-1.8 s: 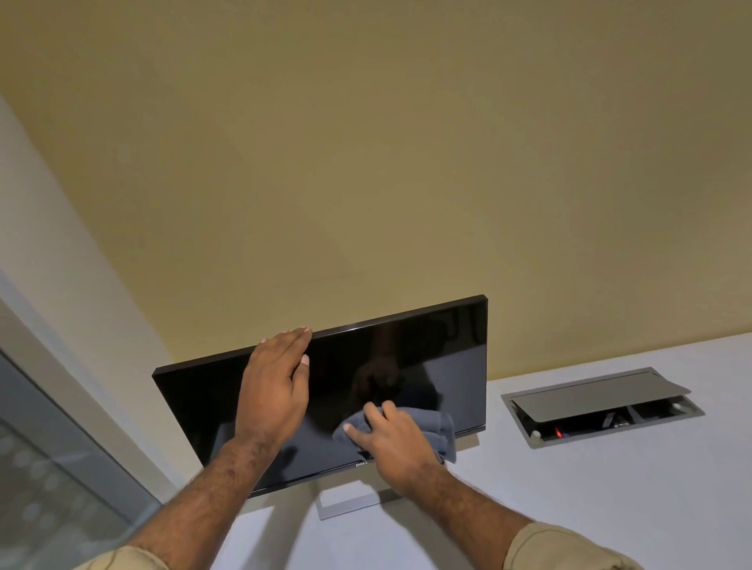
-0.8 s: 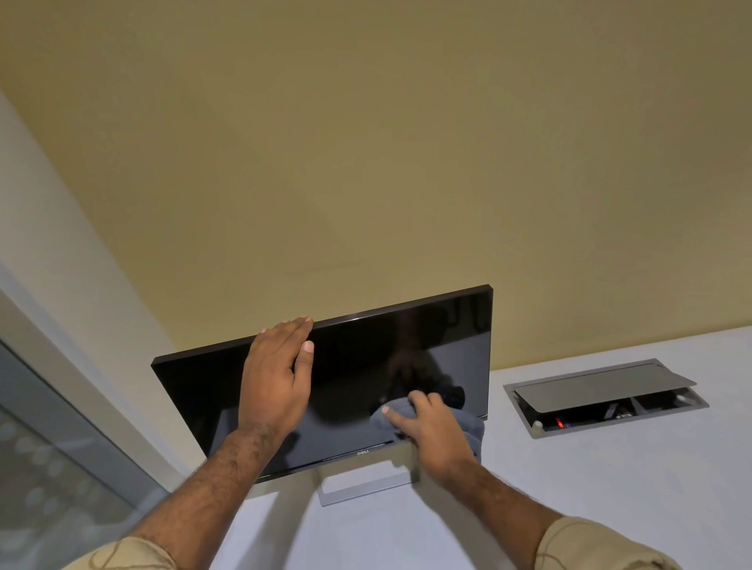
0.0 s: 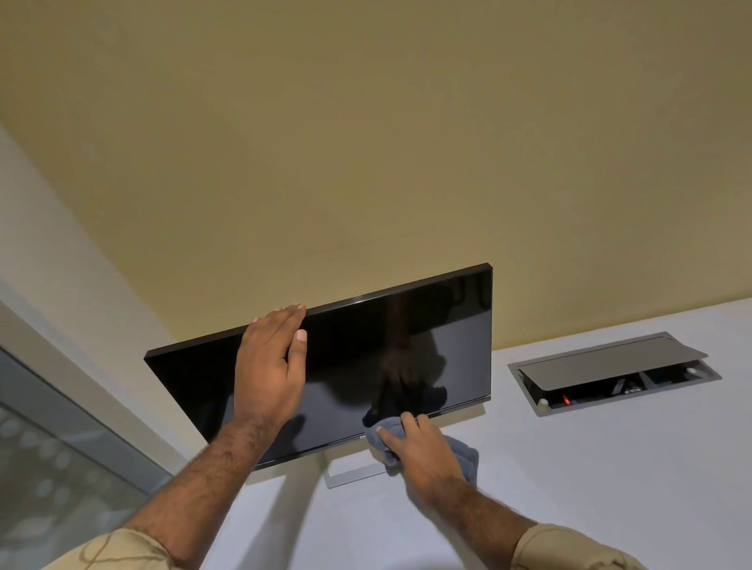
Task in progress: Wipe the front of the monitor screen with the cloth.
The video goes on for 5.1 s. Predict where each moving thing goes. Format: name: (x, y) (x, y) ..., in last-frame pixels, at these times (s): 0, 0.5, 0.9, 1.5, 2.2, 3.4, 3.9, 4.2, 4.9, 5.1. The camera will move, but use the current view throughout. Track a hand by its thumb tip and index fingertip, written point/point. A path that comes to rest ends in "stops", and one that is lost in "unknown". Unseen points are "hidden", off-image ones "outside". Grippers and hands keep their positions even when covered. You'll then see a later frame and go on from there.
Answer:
blue-gray cloth: (432, 451) (435, 461) (467, 462) (521, 456) (502, 453) (400, 388) (441, 338) (497, 354) (489, 359) (501, 400)
right hand: (398, 457)/(381, 434) (389, 464)/(374, 427) (411, 458)/(402, 419) (461, 438)/(456, 402) (517, 415)/(520, 405) (401, 400)/(399, 380) (447, 340)/(456, 321) (518, 334)/(529, 328) (501, 377)/(491, 345) (508, 402)/(496, 392)

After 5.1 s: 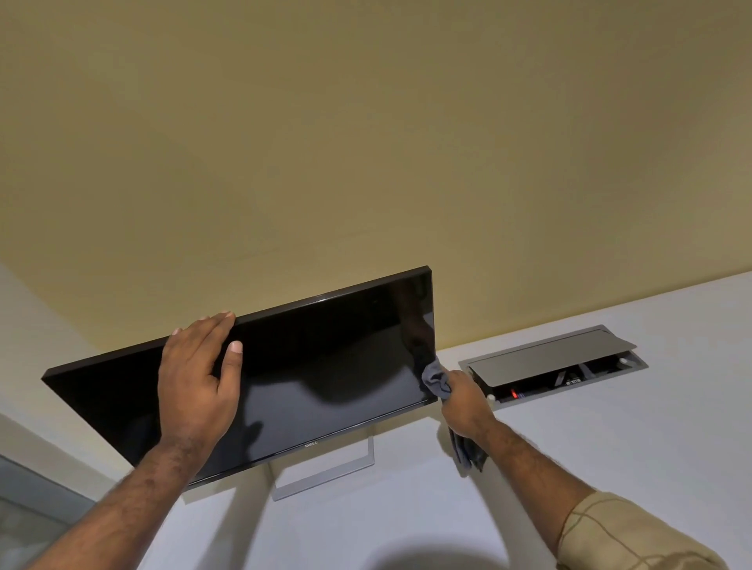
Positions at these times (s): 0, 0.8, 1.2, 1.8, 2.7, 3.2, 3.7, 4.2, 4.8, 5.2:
blue-gray cloth: (447, 400) (441, 410) (459, 470) (411, 475) (246, 528) (185, 557) (113, 548) (93, 521) (7, 409) (88, 440)
left hand: (234, 340)/(231, 315) (235, 343)/(233, 316) (237, 345)/(233, 317) (294, 442)/(283, 407) (233, 493)/(244, 509) (165, 541)/(172, 516) (83, 561)/(114, 500) (75, 488)/(54, 473) (3, 419)/outside (93, 442)/(99, 429)
right hand: (453, 401)/(442, 391) (450, 410)/(438, 394) (462, 440)/(468, 444) (421, 470)/(415, 451) (263, 516)/(236, 482) (226, 517)/(214, 471) (129, 477)/(110, 486) (94, 447)/(92, 454) (152, 397)/(162, 324) (175, 408)/(168, 331)

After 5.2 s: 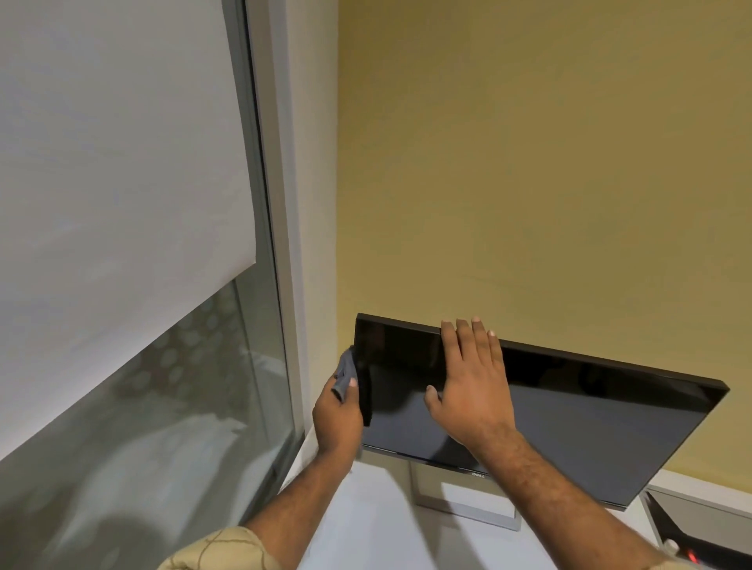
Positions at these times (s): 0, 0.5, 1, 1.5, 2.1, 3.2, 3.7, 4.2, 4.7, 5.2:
blue-gray cloth: (344, 374) (348, 337) (342, 399) (343, 428) (324, 480) (473, 560) (587, 562) (517, 541) (449, 521) (439, 520)
left hand: (351, 377)/(349, 369) (355, 348)/(351, 335) (346, 399)/(345, 391) (349, 435)/(345, 430) (312, 465)/(314, 468) (427, 502)/(419, 482) (387, 528)/(370, 486) (378, 526)/(361, 486) stops
right hand: (429, 387)/(449, 323) (436, 393)/(451, 324) (441, 392)/(451, 323) (437, 393)/(450, 324) (440, 395)/(451, 322) (483, 536)/(492, 537) (586, 555)/(590, 548) (478, 549)/(471, 506) (410, 519)/(411, 497) (405, 491)/(406, 467)

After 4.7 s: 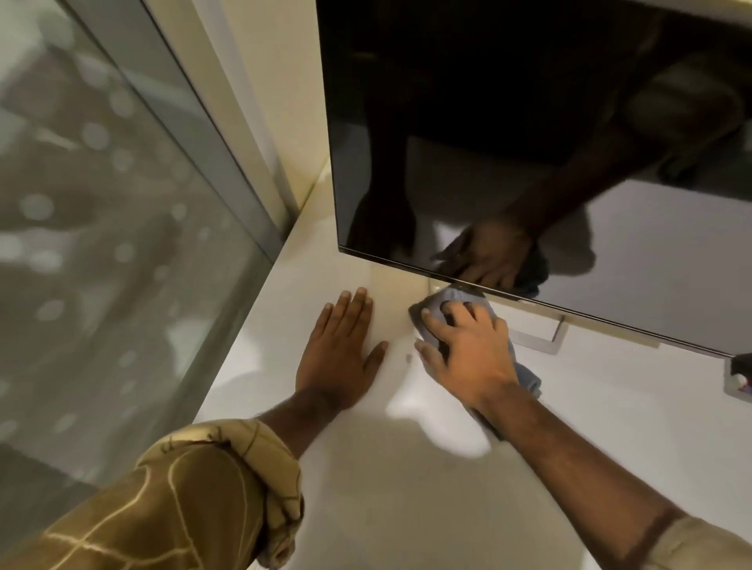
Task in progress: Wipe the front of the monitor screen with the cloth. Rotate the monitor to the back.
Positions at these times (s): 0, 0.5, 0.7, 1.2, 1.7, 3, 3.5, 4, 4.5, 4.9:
blue-gray cloth: (472, 347) (458, 339) (456, 337) (476, 349) (557, 377) (573, 415) (665, 551) outside hidden hidden
black Dell monitor: (552, 159) (552, 159) (552, 159) (552, 159) (552, 159) (552, 159) (552, 159) (552, 159) (552, 159) (548, 199)
left hand: (385, 339)/(365, 296) (384, 338)/(365, 296) (384, 337)/(365, 296) (380, 337)/(363, 294) (380, 338)/(364, 294) (388, 345)/(366, 298) (399, 367)/(376, 315) (452, 390)/(440, 329) (687, 280)/outside (729, 137)/outside
right hand: (423, 340)/(427, 313) (420, 307)/(425, 278) (418, 298)/(421, 279) (453, 345)/(426, 308) (523, 372)/(511, 334) (544, 391)/(567, 344) (634, 511)/(679, 469) (633, 477)/(676, 439) outside outside

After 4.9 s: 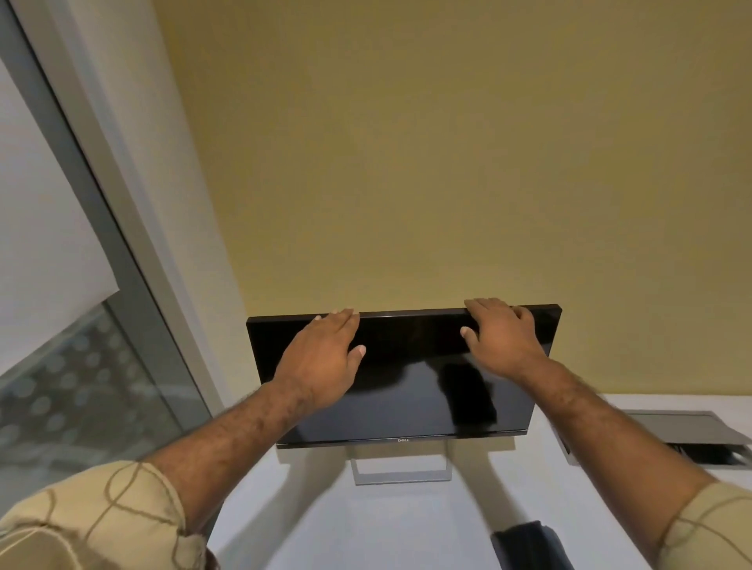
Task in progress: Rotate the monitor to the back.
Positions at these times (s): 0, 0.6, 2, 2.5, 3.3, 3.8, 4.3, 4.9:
black Dell monitor: (403, 376) (423, 392) (393, 464) (380, 460) (372, 450) (348, 455) (375, 402) (396, 382)
left hand: (362, 342)/(356, 305) (376, 328)/(363, 312) (372, 339)/(363, 316) (372, 348)/(365, 334) (387, 407)/(395, 368) (377, 392)/(375, 368) (362, 356)/(350, 350) (363, 326)/(342, 314)
right hand: (465, 324)/(467, 302) (466, 320)/(473, 333) (413, 421)/(408, 435) (404, 402)/(398, 408) (377, 353)/(367, 336) (393, 346)/(396, 331) (409, 331)/(418, 324) (420, 321)/(434, 330)

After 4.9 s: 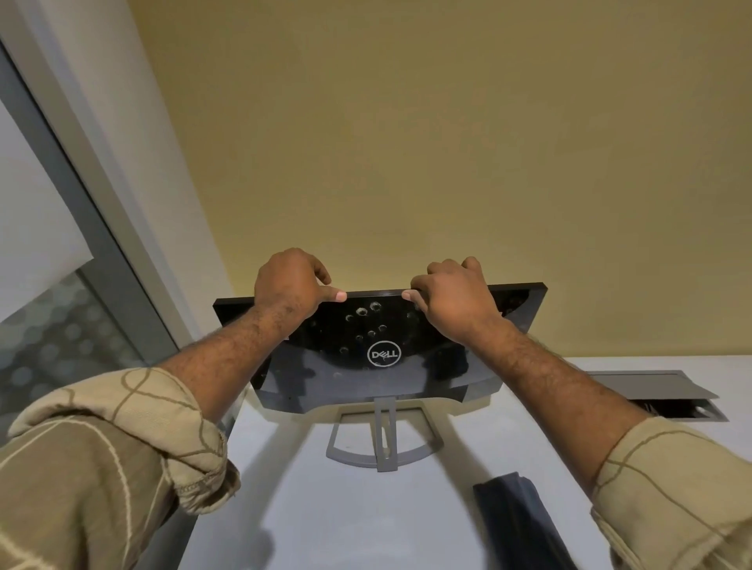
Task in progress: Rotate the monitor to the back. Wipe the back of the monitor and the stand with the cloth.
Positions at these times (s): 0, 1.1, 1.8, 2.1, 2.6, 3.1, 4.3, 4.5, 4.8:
blue-gray cloth: (522, 527) (522, 527) (547, 552) (529, 527) (477, 485) (396, 438) (286, 342) (292, 363) (241, 341)
left hand: (347, 292)/(326, 281) (445, 474)/(435, 446) (520, 544)/(486, 516) (483, 494)/(495, 509) (458, 469)/(454, 446) (404, 420)/(398, 386) (217, 343)/(221, 291) (215, 339)/(221, 291) (222, 336)/(222, 291)
right hand: (404, 286)/(418, 295) (542, 451)/(541, 434) (523, 546)/(531, 540) (505, 522)/(504, 504) (479, 498)/(471, 484) (397, 406)/(393, 371) (326, 358)/(305, 320) (329, 379)/(310, 342) (307, 343)/(289, 307)

